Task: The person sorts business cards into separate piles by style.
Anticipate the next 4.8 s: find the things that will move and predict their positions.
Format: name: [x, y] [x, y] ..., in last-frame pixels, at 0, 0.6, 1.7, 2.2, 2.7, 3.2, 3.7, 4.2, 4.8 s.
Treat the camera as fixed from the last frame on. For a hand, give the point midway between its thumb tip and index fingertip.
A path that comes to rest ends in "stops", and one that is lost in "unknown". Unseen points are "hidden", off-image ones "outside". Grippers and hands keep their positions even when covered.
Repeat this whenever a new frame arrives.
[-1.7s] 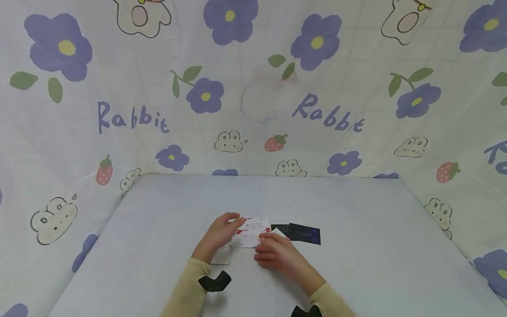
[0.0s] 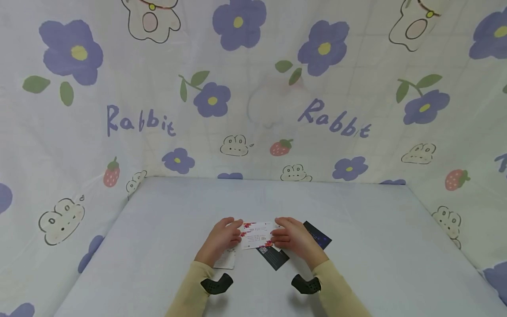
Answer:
white business card with red flowers: [257, 239] [256, 239] [256, 239] [258, 234] [255, 234] [243, 249] [241, 252] [248, 254] [260, 244]
black business card with QR code: [273, 255] [273, 255] [273, 255] [273, 255] [273, 255] [270, 257] [262, 245] [263, 241] hidden
left hand: [244, 214] [243, 214] [242, 214] [244, 209] [236, 209] [226, 222] [225, 224] [233, 227] [243, 219]
right hand: [278, 214] [278, 217] [278, 221] [282, 217] [277, 217] [268, 228] [266, 231] [270, 230] [280, 223]

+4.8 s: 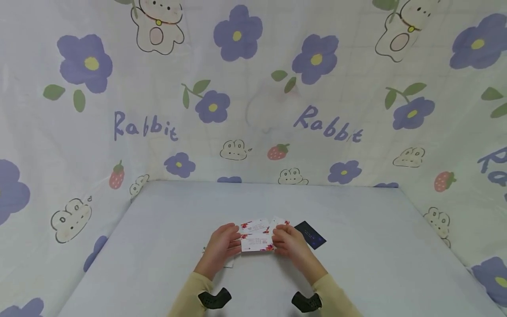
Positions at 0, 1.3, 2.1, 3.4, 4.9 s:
white business card with red flowers: [257, 243] [260, 257] stops
left hand: [241, 220] [249, 228] [236, 200] [236, 201] [241, 204]
right hand: [277, 223] [281, 234] [304, 205] [313, 203] [310, 204]

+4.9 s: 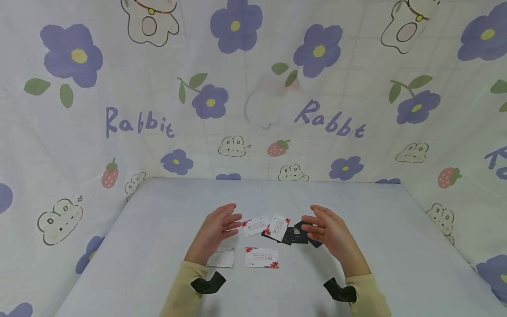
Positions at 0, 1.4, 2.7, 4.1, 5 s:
left hand: [240, 202] [259, 213] [260, 220] [256, 217] [252, 214]
right hand: [311, 202] [289, 193] [276, 201] [284, 196] [293, 206]

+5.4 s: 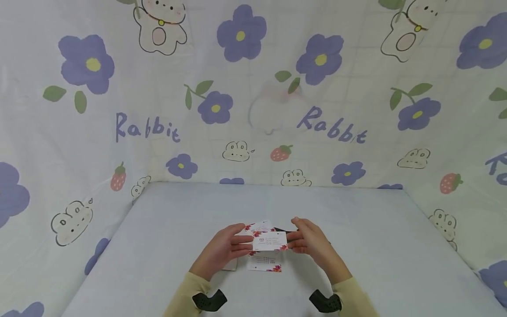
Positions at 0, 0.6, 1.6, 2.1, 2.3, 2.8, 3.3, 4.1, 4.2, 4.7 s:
white business card with red flowers: [269, 240] [267, 245] [266, 249] [264, 257] stops
left hand: [248, 220] [246, 221] [248, 225] [250, 230] stops
right hand: [293, 215] [290, 219] [287, 223] [283, 230] stops

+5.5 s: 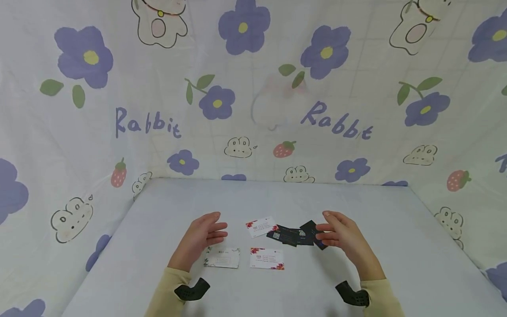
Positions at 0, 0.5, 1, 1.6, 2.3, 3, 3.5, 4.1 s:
left hand: [226, 209] [228, 209] [228, 209] [240, 213] [248, 211] stops
right hand: [321, 208] [319, 209] [316, 210] [290, 201] [276, 200] [277, 199] [281, 205] [277, 215]

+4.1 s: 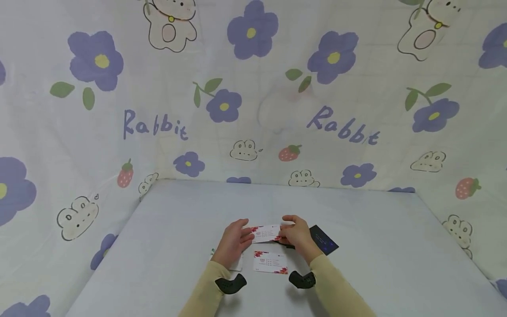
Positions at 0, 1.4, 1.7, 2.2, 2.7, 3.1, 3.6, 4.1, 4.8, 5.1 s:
white business card with red flowers: [266, 233] [274, 242] [274, 245] [275, 250] [272, 255] [271, 260] stops
left hand: [250, 214] [254, 218] [254, 221] [254, 223] [252, 228] [254, 232] [255, 232] [256, 232] [254, 230] [245, 215]
right hand: [282, 219] [291, 228] [295, 230] [296, 233] [292, 235] [291, 237] [290, 236] [291, 237] [295, 234] [316, 215]

